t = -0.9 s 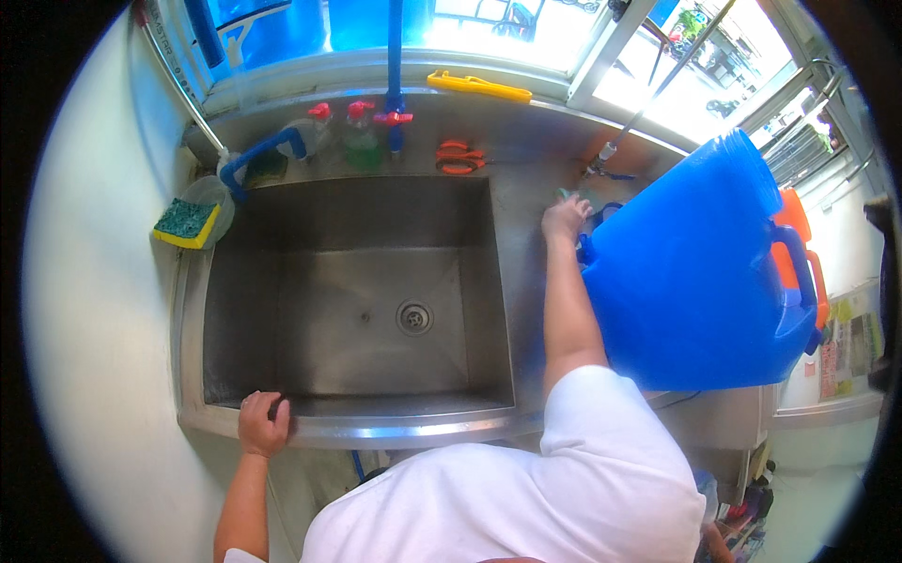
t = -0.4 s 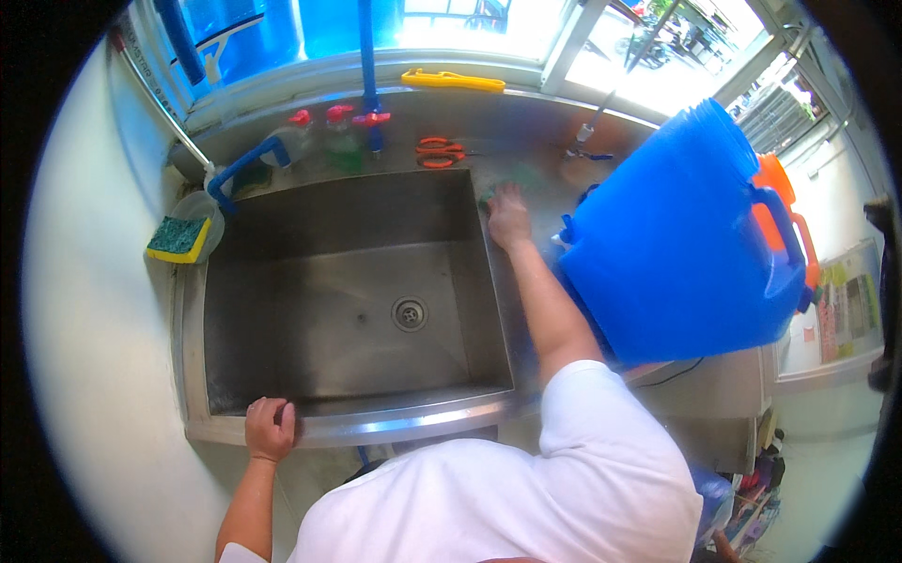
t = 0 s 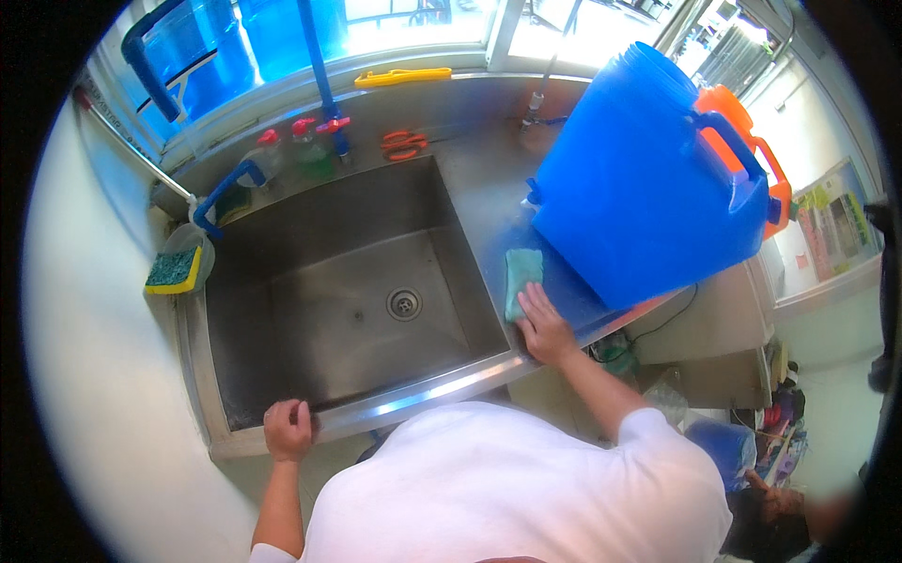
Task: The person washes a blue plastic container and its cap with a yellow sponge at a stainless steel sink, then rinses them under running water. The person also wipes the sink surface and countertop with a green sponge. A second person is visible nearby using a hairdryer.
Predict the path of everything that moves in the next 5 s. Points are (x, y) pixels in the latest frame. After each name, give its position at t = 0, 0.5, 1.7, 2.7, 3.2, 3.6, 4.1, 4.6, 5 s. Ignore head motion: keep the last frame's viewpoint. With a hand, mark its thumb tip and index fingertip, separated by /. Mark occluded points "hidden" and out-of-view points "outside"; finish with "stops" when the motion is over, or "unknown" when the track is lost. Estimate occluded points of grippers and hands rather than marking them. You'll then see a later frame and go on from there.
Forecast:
green sponge: (523, 280) (518, 238) (523, 323) (556, 277) (464, 179) (444, 168) (484, 160) (517, 336) (386, 383)
left hand: (302, 406)/(298, 406) (300, 404)/(296, 404) (299, 398)/(294, 399) (299, 401)/(296, 403) (300, 406)/(296, 409) (299, 409)/(296, 413) (299, 408)/(296, 411) (304, 380)/(297, 378) (463, 398)/(458, 344)
right hand: (515, 314)/(519, 285) (525, 277)/(515, 249) (540, 347)/(537, 325) (562, 294)/(557, 279) (470, 187)/(470, 175) (451, 180)/(450, 173) (476, 181)/(478, 165) (539, 362)/(523, 340) (474, 383)/(454, 373)

